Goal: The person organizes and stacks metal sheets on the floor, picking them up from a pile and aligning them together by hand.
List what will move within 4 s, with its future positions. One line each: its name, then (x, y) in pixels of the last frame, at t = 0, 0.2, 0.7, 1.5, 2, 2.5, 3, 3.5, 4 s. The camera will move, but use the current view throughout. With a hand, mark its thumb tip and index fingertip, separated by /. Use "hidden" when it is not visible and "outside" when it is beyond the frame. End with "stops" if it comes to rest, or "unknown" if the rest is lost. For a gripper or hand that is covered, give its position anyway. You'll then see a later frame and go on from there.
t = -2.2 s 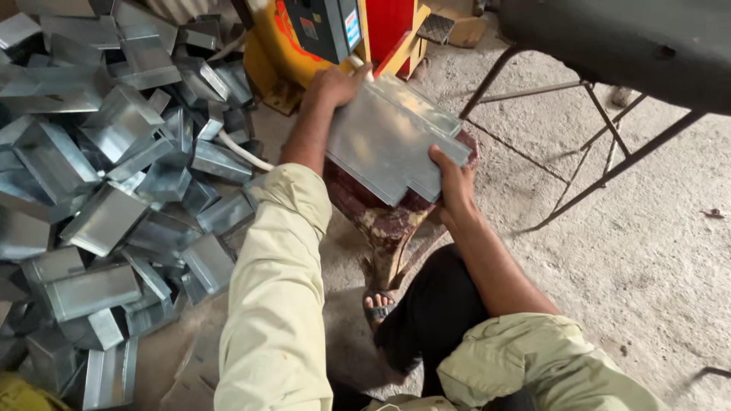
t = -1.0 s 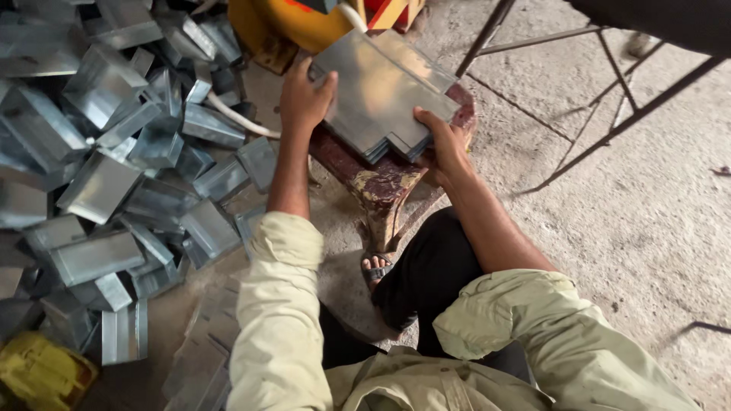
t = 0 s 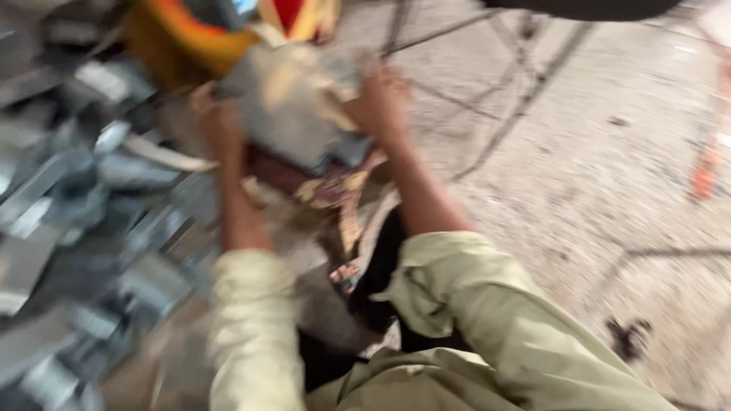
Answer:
stack of notched flat metal sheets: (295, 108) (283, 166) (305, 136) (347, 219) (347, 219) hidden hidden hidden hidden
bundle of notched galvanized metal sheets: (218, 354) (218, 354) (218, 354) (218, 354) (218, 354) (218, 354) (222, 410) outside outside
worn maroon plastic stool: (320, 188) (301, 242) (334, 208) (330, 190) stops
left hand: (235, 102)/(220, 87) (202, 178)/(206, 169) (231, 163)/(240, 153) (302, 309)/(311, 312) (313, 380)/(301, 398) (284, 397)/outside (267, 380)/(261, 386) (270, 382)/(262, 388) (281, 386)/(272, 391)
right hand: (325, 98)/(355, 57) (302, 170)/(320, 124) (329, 149)/(342, 102) (268, 212)/(252, 184) (313, 330)/(313, 317) (271, 342)/(266, 323) (251, 325)/(258, 307) (234, 344)/(253, 317) (247, 385)/(237, 378)

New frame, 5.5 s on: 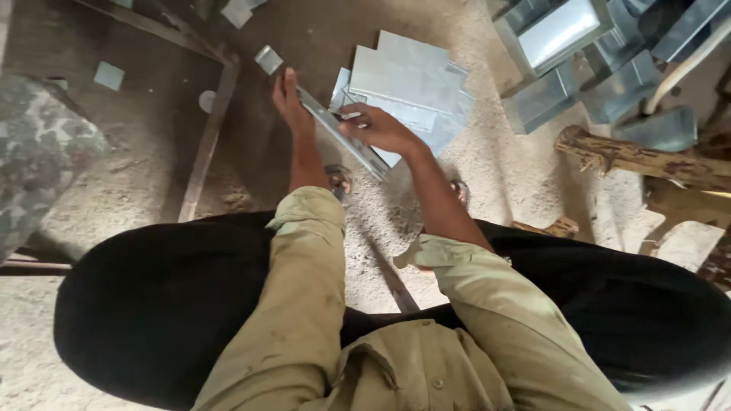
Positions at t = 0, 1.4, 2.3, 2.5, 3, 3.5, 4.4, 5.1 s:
bundle of notched galvanized metal sheets: (340, 135) (365, 89) (334, 133) (325, 108) (337, 104) (348, 108) (331, 91) (345, 68)
left hand: (293, 77)/(293, 74) (303, 81)/(308, 85) (288, 78)/(292, 74) (284, 78)/(280, 66) (295, 74)/(294, 70) (300, 79)/(300, 80) (290, 69)/(291, 59) (299, 74)/(299, 71)
right hand: (348, 132)/(351, 111) (444, 86)/(469, 63) (382, 118)/(391, 108) (340, 105)/(359, 101) (382, 82)/(395, 68) (415, 107)/(437, 77) (343, 101)/(346, 99) (382, 66)/(406, 32)

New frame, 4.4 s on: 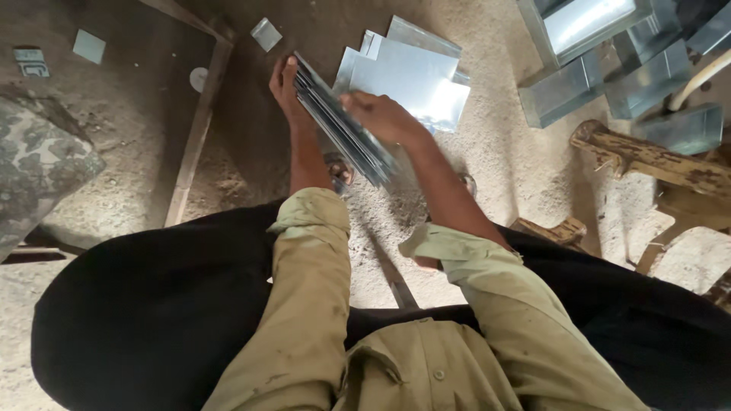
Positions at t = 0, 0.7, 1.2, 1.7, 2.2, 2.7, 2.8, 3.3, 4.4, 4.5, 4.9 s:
bundle of notched galvanized metal sheets: (340, 121) (353, 127) (350, 125) (342, 132) (346, 131) (346, 118) (347, 118) (353, 121) (354, 127) stops
right hand: (351, 100)/(353, 96) (394, 57)/(422, 20) (424, 119)/(438, 103) (404, 118)/(409, 107) (386, 94)/(392, 83) (353, 104)/(361, 96) (354, 94)/(363, 101) (424, 125)/(398, 128) (371, 193)/(406, 148) (368, 193)/(402, 147) (364, 190)/(390, 149)

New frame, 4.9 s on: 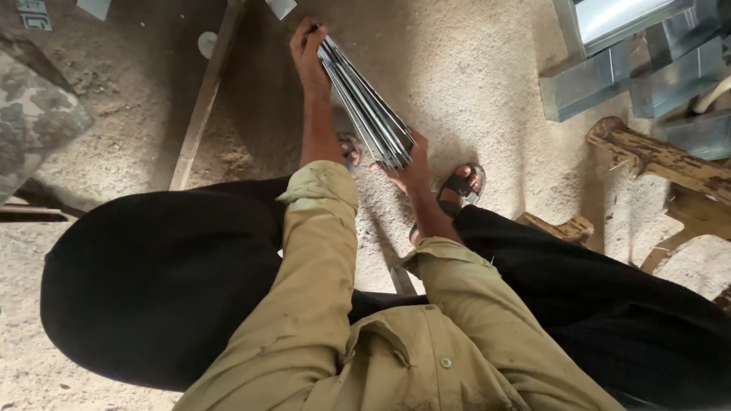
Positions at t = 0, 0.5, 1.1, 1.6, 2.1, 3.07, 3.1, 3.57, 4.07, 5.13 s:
bundle of notched galvanized metal sheets: (365, 103) (364, 96) (383, 93) (400, 112) (466, 94) outside outside outside outside outside
left hand: (319, 31)/(315, 19) (318, 24)/(318, 17) outside/(335, 9) (377, 44)/(351, 58) (468, 54)/(438, 27) outside outside outside outside outside
right hand: (370, 166)/(400, 126) (380, 153)/(399, 134) (405, 135)/(417, 132) (439, 132)/(431, 134) (520, 144)/(503, 140) outside outside outside outside outside

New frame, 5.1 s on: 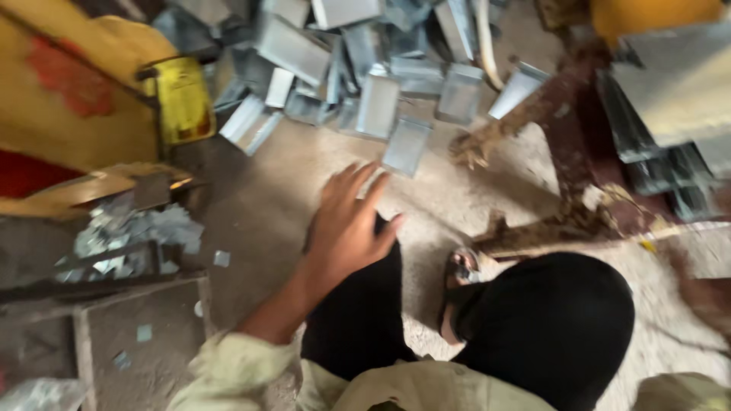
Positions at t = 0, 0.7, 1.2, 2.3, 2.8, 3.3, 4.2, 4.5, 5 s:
left hand: (405, 218)/(389, 175) (291, 285)/(309, 281) (297, 276)/(309, 273) (432, 384)/(430, 363) outside outside outside unknown
right hand: (641, 243)/(682, 197) (576, 357)/(553, 328) (492, 325)/(481, 314) (480, 349)/(473, 331) outside outside outside outside outside

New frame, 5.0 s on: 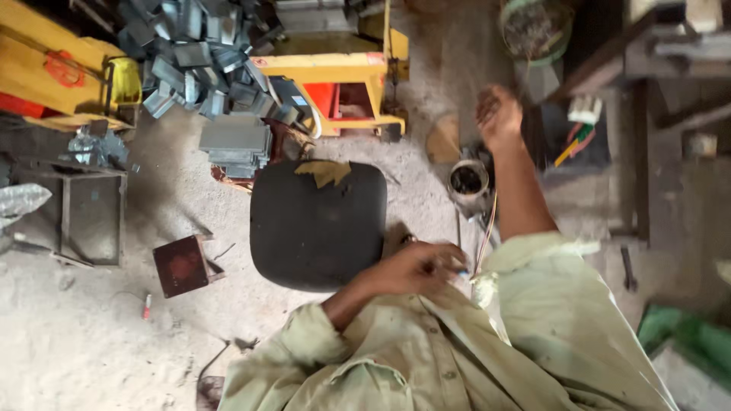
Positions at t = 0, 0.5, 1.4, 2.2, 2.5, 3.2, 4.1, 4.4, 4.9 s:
black padded chair with torn seat: (318, 225) (293, 266) (297, 297) (303, 276) (299, 268) hidden hidden hidden hidden
left hand: (449, 283)/(463, 263) (363, 256)/(356, 242) (320, 220)/(313, 216) (339, 189)/(338, 193) (317, 185)/(322, 185) (242, 211)/(240, 207) (229, 111)/(214, 99) (246, 106)/(230, 94) (239, 107)/(215, 100)
right hand: (495, 88)/(486, 94) (423, 203)/(420, 196) (295, 150)/(289, 148) (304, 105)/(304, 93) (301, 106)/(298, 93) (333, 127)/(325, 126) (320, 171)/(315, 170) (337, 162)/(334, 161) (346, 159)/(342, 155)

